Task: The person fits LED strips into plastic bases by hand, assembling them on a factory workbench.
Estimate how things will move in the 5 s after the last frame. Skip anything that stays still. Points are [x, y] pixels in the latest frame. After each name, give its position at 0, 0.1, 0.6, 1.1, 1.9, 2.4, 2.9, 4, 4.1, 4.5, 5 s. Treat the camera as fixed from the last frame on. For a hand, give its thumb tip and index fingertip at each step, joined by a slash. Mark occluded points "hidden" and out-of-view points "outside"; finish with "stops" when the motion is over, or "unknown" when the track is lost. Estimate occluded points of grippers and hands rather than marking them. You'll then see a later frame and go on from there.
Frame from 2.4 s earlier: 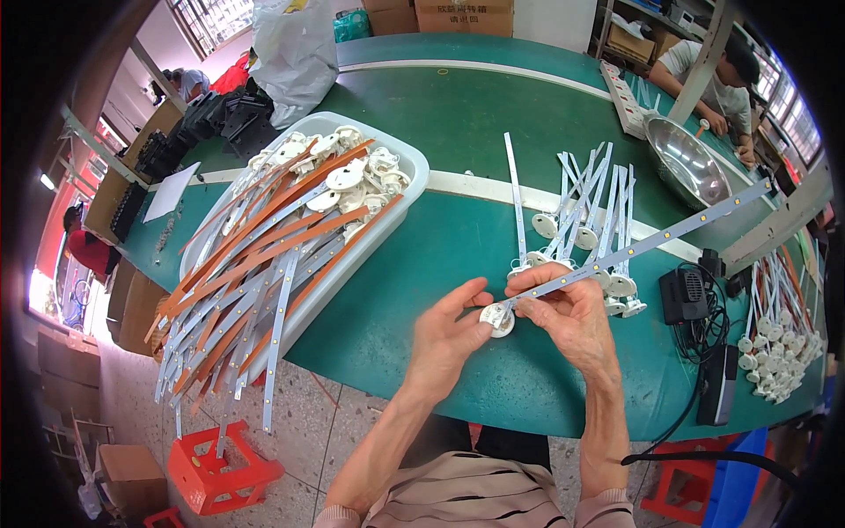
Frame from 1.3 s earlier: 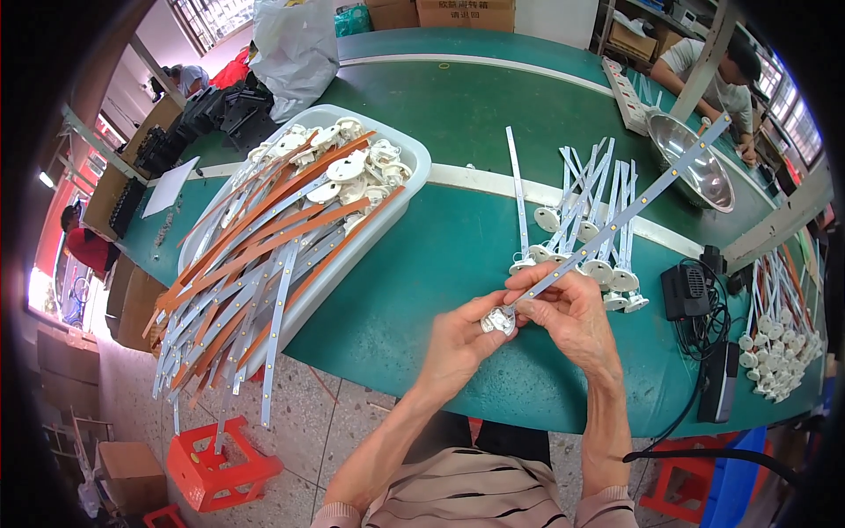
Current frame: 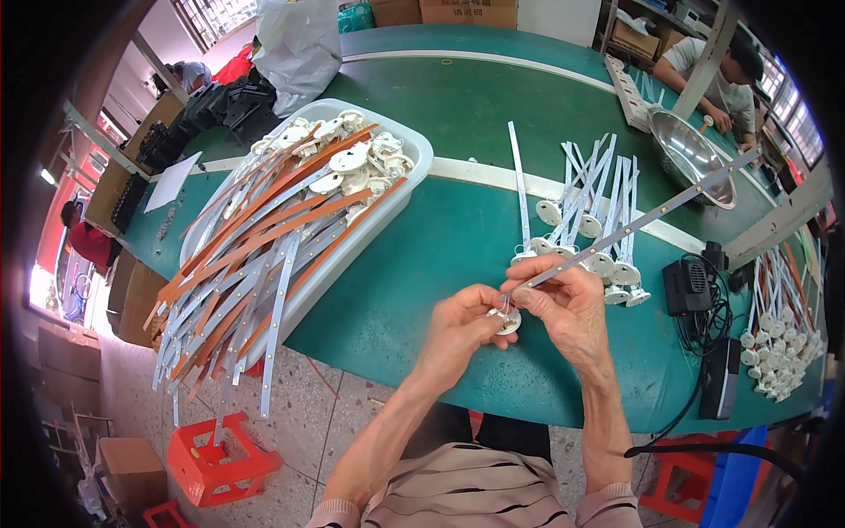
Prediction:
LED strip with round white base: [631, 227] [630, 226] [616, 212] [614, 207] [620, 206] [605, 193] [608, 190] [619, 206] [626, 210] [607, 265] [619, 209]
left hand: [500, 318]/[507, 307] [502, 318]/[504, 310] [510, 324]/[495, 284] [513, 326]/[496, 280] [504, 317]/[508, 290] unknown
right hand: [520, 292]/[514, 274] [520, 293]/[512, 276] [519, 300]/[512, 283] [522, 297]/[515, 283] [519, 298]/[514, 283] [517, 299]/[515, 290] [518, 300]/[513, 294] [521, 303]/[515, 299] [521, 304]/[515, 301] [524, 310]/[519, 308] [519, 306]/[514, 302]

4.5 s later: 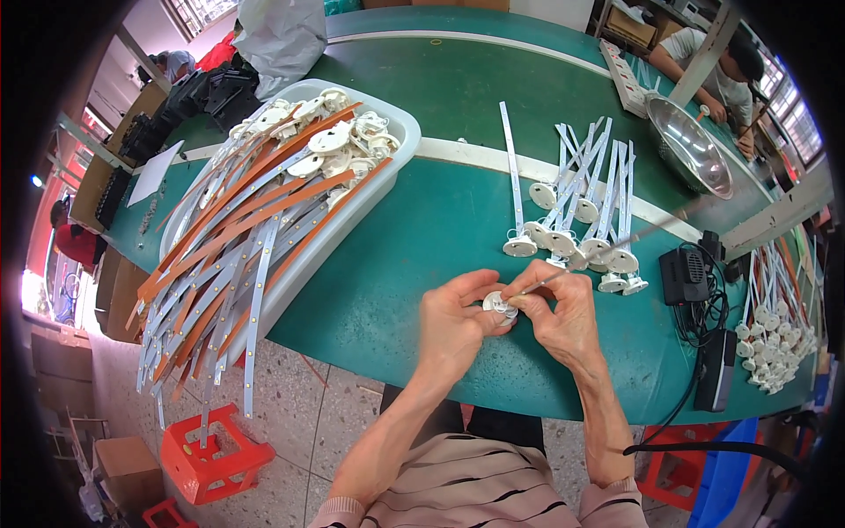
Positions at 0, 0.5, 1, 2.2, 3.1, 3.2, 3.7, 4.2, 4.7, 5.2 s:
LED strip with round white base: [605, 252] [617, 194] [535, 147] [555, 153] hidden hidden hidden hidden hidden hidden
LED strip with round white base: hidden hidden hidden hidden hidden hidden [246, 158] [246, 148] outside [558, 95]
left hand: [502, 315]/[496, 278] [502, 313]/[495, 274] [500, 311]/[497, 275] [486, 296]/[480, 253] [493, 301]/[499, 271] [494, 301]/[501, 272] [504, 303]/[512, 275] [500, 303]/[508, 272] [499, 299]/[500, 262] [466, 276]/[456, 231]
right hand: [517, 298]/[512, 296] [512, 293]/[507, 289] [511, 289]/[512, 278] [527, 257]/[528, 237] [403, 167]/[398, 152] [383, 161]/[377, 148] [354, 131]/[338, 127] [342, 115]/[335, 111] [399, 28]/[385, 32] [488, 199]/[482, 188]

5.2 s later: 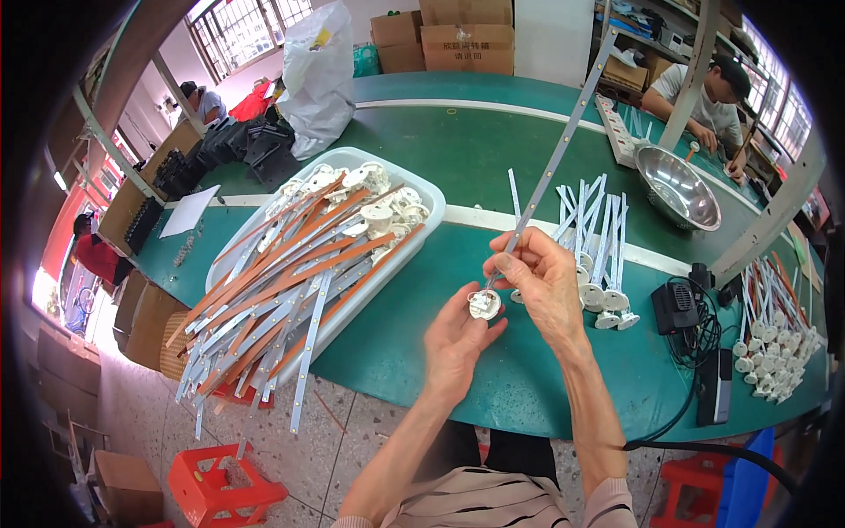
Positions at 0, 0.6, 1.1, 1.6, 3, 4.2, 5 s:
LED strip with round white base: [551, 169] [586, 201] [600, 223] [596, 211] [564, 207] [556, 211] [579, 219]
left hand: [484, 319]/[474, 284] [500, 335]/[482, 298] [479, 313]/[483, 291] [490, 319]/[493, 299] [492, 324]/[494, 299] [490, 327]/[494, 303] [489, 331]/[486, 302]
right hand: [499, 257]/[495, 249] [510, 284]/[507, 273] [516, 279]/[514, 270] [506, 291]/[502, 284] [501, 304]/[498, 301] [499, 309]/[496, 304] [496, 311]/[494, 311]

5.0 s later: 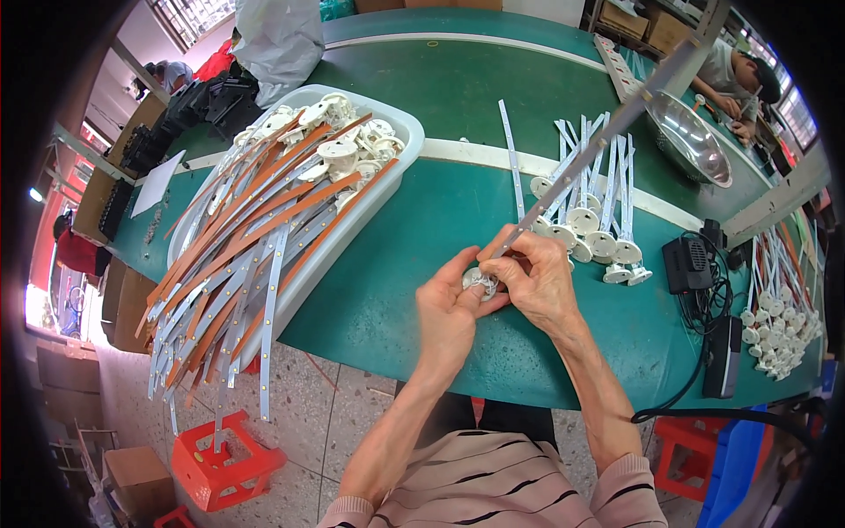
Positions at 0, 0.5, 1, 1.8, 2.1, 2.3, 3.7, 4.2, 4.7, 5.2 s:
LED strip with round white base: [585, 157] [528, 137] [535, 147] [605, 96] [601, 167] hidden hidden hidden hidden hidden
orange-backed LED strip with round white base: hidden hidden hidden hidden hidden hidden [532, 92] [557, 162] [575, 155] [569, 153]
left hand: [479, 284]/[476, 251] [478, 283]/[482, 248] [474, 286]/[482, 252] [472, 264]/[466, 234] [477, 272]/[472, 242] [490, 280]/[489, 248] [467, 260]/[456, 225] [485, 262]/[482, 235] [480, 250]/[481, 226] [484, 254]/[491, 235]
right hand: [488, 262]/[485, 263] [485, 258]/[484, 256] [478, 263]/[480, 260] [582, 157]/[597, 131] [598, 192]/[606, 187] [580, 158]/[584, 147] [475, 215]/[476, 208] [502, 217]/[501, 216] [503, 212]/[497, 206] [502, 211]/[498, 214]

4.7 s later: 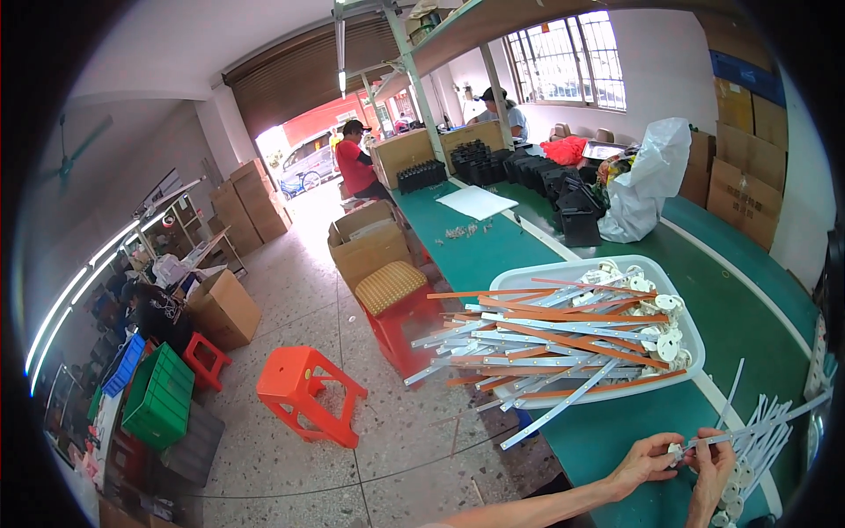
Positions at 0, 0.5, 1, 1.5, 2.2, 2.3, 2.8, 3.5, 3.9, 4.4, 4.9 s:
orange-backed LED strip with round white base: [758, 426] [756, 423] [749, 424] [748, 422] [747, 419] [748, 418] [754, 418] [772, 428] [772, 412] [772, 423] [772, 422]
left hand: [674, 454]/[682, 441] [674, 458]/[684, 450] [674, 461]/[679, 462] [676, 458]/[676, 464] [676, 460]/[677, 465] [677, 459]/[678, 463] [674, 452]/[684, 447] [424, 398]/[411, 300] [684, 448]/[684, 402] [675, 470]/[689, 442] [682, 457]/[693, 434]
right hand: [704, 439]/[702, 434] [704, 439]/[700, 439] [701, 442]/[699, 441] [700, 443]/[698, 442] [700, 443]/[700, 439] [701, 443]/[700, 438] [706, 441]/[707, 434] [722, 445]/[726, 433] [712, 437]/[714, 427] stops

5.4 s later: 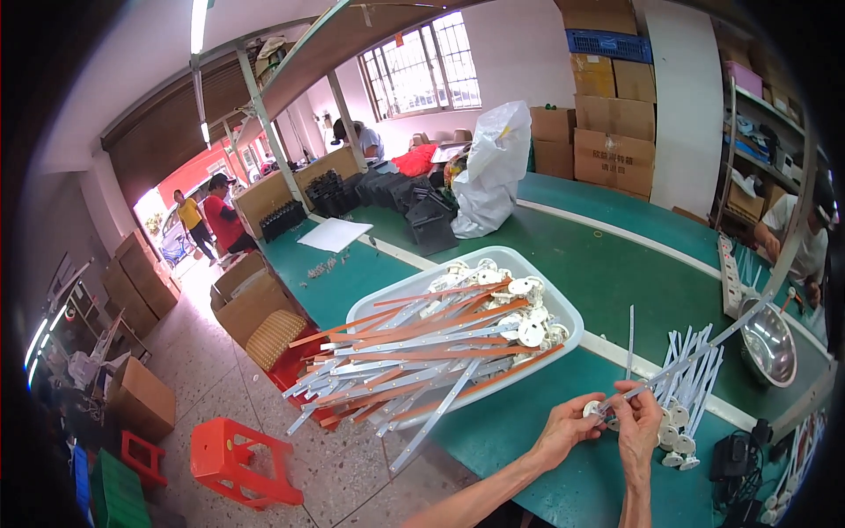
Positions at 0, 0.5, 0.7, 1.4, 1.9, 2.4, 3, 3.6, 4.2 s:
orange-backed LED strip with round white base: [689, 359] [686, 354] [694, 367] [687, 345] [686, 335] [688, 340] [695, 372] [675, 331] [684, 353]
right hand: [617, 396]/[617, 389] [613, 398]/[615, 388] [619, 408]/[621, 398] [612, 402]/[612, 393] [612, 403]/[610, 399] [610, 404]/[610, 401] [604, 408]/[604, 406] [609, 411]/[609, 407] [613, 407]/[611, 407]

